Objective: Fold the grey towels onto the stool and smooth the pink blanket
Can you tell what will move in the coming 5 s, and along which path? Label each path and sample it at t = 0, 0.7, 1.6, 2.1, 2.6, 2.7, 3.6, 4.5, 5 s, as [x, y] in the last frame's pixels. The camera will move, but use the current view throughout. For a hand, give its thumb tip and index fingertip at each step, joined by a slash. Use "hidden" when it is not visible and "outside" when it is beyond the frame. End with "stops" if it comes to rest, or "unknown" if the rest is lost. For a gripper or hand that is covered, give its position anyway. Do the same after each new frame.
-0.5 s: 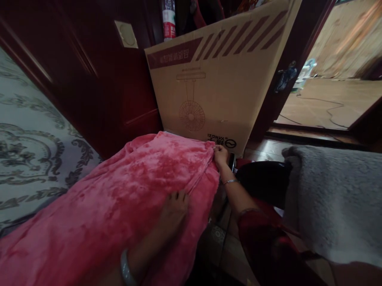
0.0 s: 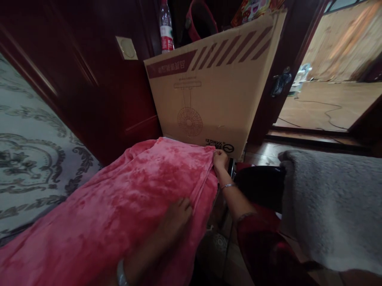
pink plush blanket: [113, 222] [121, 221] [126, 220] [137, 206] [144, 201] [145, 200] [142, 204] [120, 252] [90, 275]
right hand: [215, 152]/[213, 151] [212, 153]/[214, 149] [189, 172]/[195, 161] [189, 172]/[193, 161] [189, 173]/[193, 162] [189, 173]/[193, 162] [190, 174]/[194, 164] [191, 173]/[196, 164] [192, 171]/[196, 163]

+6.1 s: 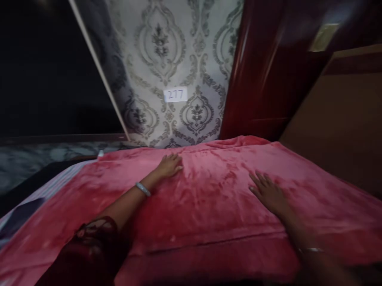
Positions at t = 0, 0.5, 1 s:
pink plush blanket: [200, 199] [190, 201] [194, 203]
left hand: [181, 167]/[181, 159] [122, 220]/[122, 203] [120, 221]/[121, 204]

